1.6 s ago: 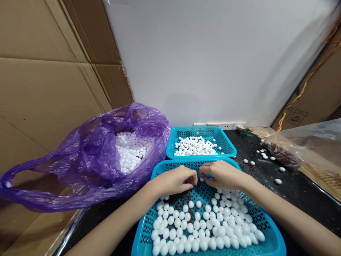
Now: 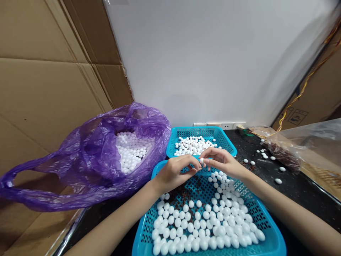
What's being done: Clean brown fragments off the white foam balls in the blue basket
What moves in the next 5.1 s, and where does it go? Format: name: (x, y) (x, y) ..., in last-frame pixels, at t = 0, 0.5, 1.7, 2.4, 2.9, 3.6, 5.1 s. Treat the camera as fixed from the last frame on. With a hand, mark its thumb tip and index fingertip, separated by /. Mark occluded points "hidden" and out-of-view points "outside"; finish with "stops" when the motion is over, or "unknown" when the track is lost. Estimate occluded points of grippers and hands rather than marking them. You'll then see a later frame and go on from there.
left hand: (197, 170)/(198, 171) (196, 170)/(198, 173) (194, 168)/(197, 172) (199, 168)/(204, 162) (200, 169)/(204, 165) (200, 171)/(207, 161) (202, 177)/(203, 161)
right hand: (204, 162)/(202, 161) (204, 162)/(201, 162) (204, 164)/(203, 165) (205, 166)/(204, 166) (205, 168)/(203, 169) (205, 167)/(204, 166) (204, 166)/(202, 171)

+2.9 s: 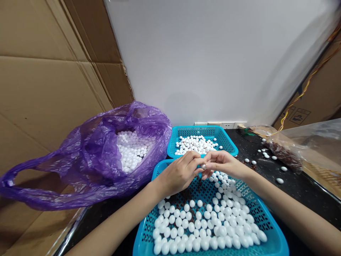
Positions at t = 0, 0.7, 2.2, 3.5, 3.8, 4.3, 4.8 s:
left hand: (201, 169)/(205, 164) (202, 170)/(208, 160) (203, 176)/(205, 160) (191, 190)/(194, 191) (191, 187)/(195, 190) (195, 180)/(198, 179) (196, 176)/(201, 177)
right hand: (206, 167)/(204, 169) (206, 166)/(205, 165) (205, 165)/(203, 171) (210, 181)/(208, 177) (212, 180)/(212, 178) (213, 181)/(214, 180) (214, 188)/(212, 186)

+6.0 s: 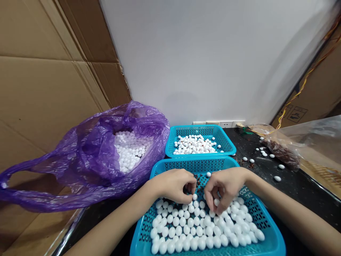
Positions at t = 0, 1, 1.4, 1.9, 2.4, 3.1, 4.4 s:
white foam ball: (216, 202) (203, 181) (203, 168) (201, 161) (200, 162) (199, 164) (199, 167)
left hand: (189, 197)/(192, 196) (187, 197)/(196, 200) (194, 182)/(203, 183) (199, 168)/(196, 165) (199, 170)/(196, 168) (198, 169)/(196, 171) (198, 169)/(193, 169)
right hand: (221, 217)/(213, 213) (205, 185)/(203, 179) (204, 170)/(207, 165) (203, 160)/(203, 157) (203, 161)/(200, 158) (202, 167)/(196, 162) (202, 170)/(197, 166)

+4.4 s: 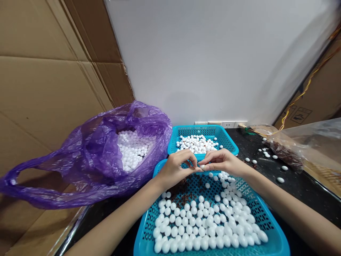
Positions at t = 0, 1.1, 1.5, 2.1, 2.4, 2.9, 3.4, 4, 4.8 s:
white foam ball: (207, 186) (207, 186) (207, 186) (208, 185) (207, 185) (208, 185) (208, 185) (205, 175) (206, 159)
left hand: (200, 169)/(196, 168) (196, 159)/(191, 162) (196, 180)/(196, 179) (198, 190)/(207, 191) (195, 191)/(203, 192) (197, 195)/(199, 193) (194, 194)/(199, 194) (196, 185)/(198, 186) (203, 171)/(205, 171)
right hand: (204, 170)/(200, 165) (207, 151)/(204, 145) (206, 181)/(201, 179) (212, 187)/(206, 187) (212, 187)/(205, 186) (212, 189)/(206, 187) (213, 190)/(206, 188) (207, 180)/(204, 177) (208, 161)/(204, 158)

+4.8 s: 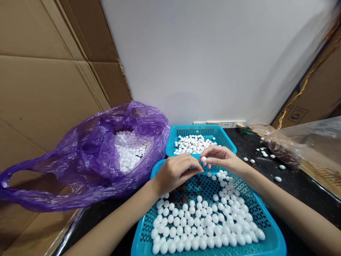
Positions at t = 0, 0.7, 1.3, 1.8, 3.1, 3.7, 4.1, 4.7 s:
left hand: (201, 171)/(203, 172) (202, 173)/(201, 171) (185, 179)/(187, 179) (187, 182)/(193, 183) (193, 176)/(198, 179) (197, 175)/(199, 175) (197, 169)/(198, 169) (199, 166)/(200, 166)

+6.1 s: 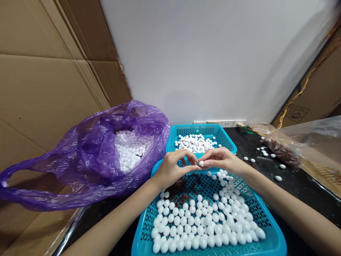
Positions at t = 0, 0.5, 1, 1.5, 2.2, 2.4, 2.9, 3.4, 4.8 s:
white foam ball: (201, 164) (200, 164) (202, 154) hidden hidden hidden hidden hidden hidden
handful of white foam balls: hidden hidden hidden hidden hidden hidden (132, 150) (136, 150) (138, 139)
left hand: (199, 168)/(196, 164) (199, 167)/(194, 164) (199, 168)/(195, 162) (197, 171)/(197, 172) (197, 179)/(201, 180) (194, 165)/(197, 164) (139, 152)/(136, 148) (146, 154)/(143, 151) (145, 137)/(143, 143)
right hand: (204, 165)/(200, 163) (203, 166)/(200, 163) (205, 156)/(201, 150) (209, 145)/(208, 138) (203, 172)/(199, 176) (201, 170)/(199, 174) (201, 171)/(198, 175) (200, 173)/(197, 178) (202, 177)/(197, 181)

